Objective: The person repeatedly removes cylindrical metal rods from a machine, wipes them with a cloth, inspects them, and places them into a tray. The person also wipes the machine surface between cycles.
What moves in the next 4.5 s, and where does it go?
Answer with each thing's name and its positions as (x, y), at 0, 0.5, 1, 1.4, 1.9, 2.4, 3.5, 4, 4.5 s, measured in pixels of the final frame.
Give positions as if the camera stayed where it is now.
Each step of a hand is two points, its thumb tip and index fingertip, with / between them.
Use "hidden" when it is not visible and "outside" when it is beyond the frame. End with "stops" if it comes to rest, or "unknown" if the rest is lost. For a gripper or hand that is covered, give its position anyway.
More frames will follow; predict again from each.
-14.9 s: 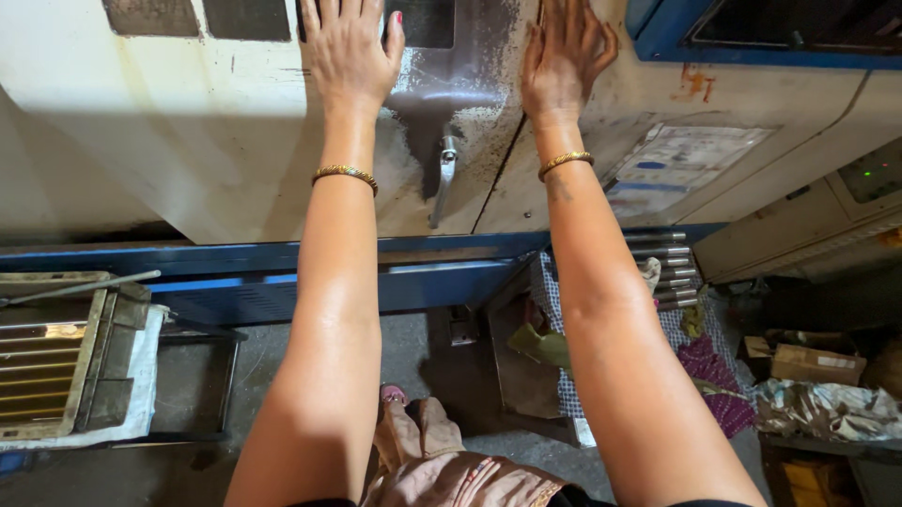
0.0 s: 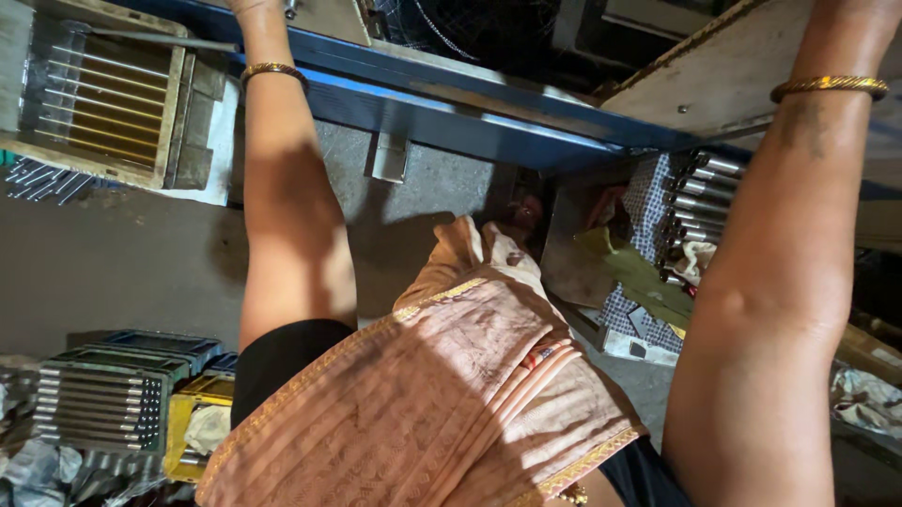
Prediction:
shiny cylindrical metal rod: hidden hidden hidden outside outside outside (523, 29) (562, 209) (633, 342)

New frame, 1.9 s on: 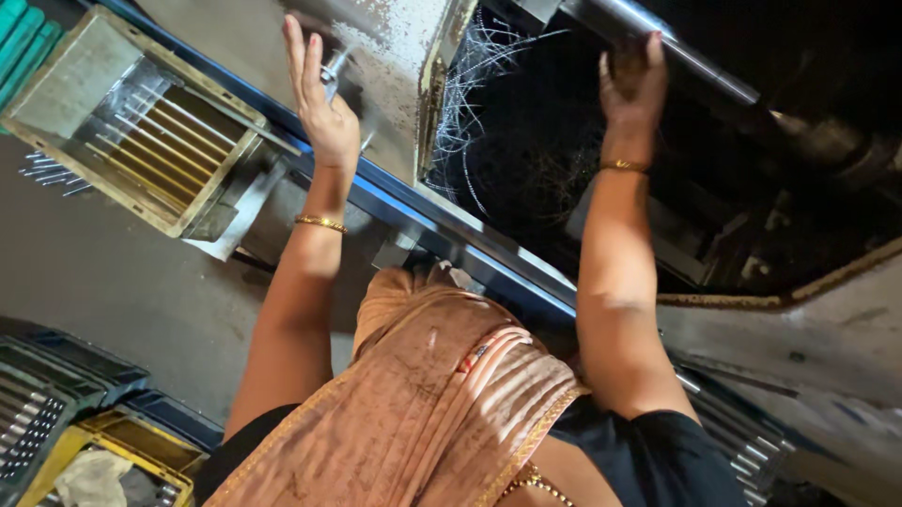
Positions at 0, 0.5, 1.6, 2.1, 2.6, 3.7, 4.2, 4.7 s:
shiny cylindrical metal rod: (676, 51) (672, 45) (539, 237) (533, 390) outside outside outside outside
crumpled beige wiping rag: (663, 483) (663, 483) (663, 483) (663, 483) (663, 483) (684, 504) (681, 496) (668, 486)
left hand: (322, 80)/(312, 34) (320, 78)/(311, 31) (319, 83)/(305, 31) (314, 78)/(275, 20) unknown
right hand: (672, 8)/(649, 2) outside (554, 212)/(523, 213) (529, 396)/(528, 383) outside outside outside outside

